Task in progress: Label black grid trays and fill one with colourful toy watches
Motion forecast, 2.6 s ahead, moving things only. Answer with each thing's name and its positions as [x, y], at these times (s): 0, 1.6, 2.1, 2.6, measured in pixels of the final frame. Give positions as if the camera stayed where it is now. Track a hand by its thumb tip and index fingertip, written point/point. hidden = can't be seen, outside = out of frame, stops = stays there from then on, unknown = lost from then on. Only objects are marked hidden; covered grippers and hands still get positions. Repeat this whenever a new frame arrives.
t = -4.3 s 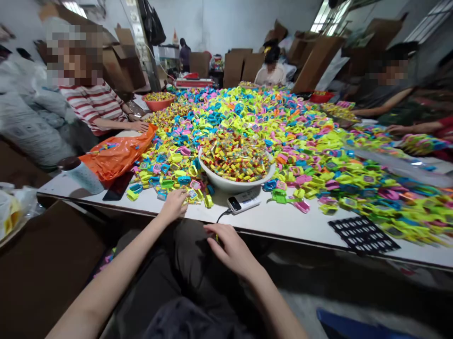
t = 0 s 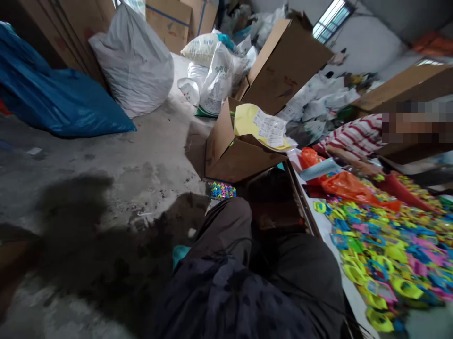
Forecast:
black grid tray: hidden hidden [95, 264] [115, 257]

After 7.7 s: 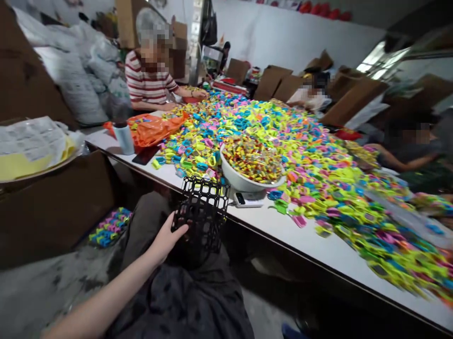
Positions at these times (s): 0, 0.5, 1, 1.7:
black grid tray: [197, 215] [195, 209] [214, 226] [201, 214]
black grid tray: [211, 220] [208, 215] [239, 227] [272, 218]
left hand: [188, 223]/[184, 211] [188, 218]/[183, 208] [204, 225]/[202, 226] [190, 205]/[189, 209]

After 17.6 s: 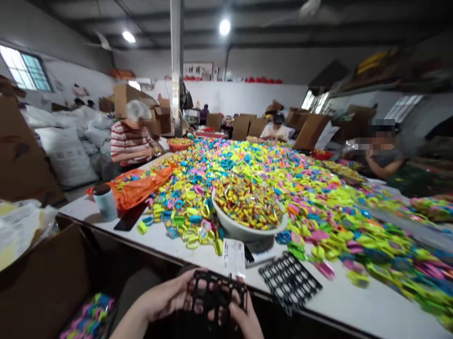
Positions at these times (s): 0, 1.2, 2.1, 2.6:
black grid tray: [216, 301] outside outside outside
white printed label: [234, 256] [206, 298] [202, 296] [202, 296]
left hand: [188, 280]/[205, 274] [199, 285]/[192, 289] [197, 283]/[189, 285] [195, 283]/[189, 283]
right hand: [233, 299]/[236, 276] [214, 290]/[217, 299] [210, 286]/[215, 298] [208, 287]/[215, 296]

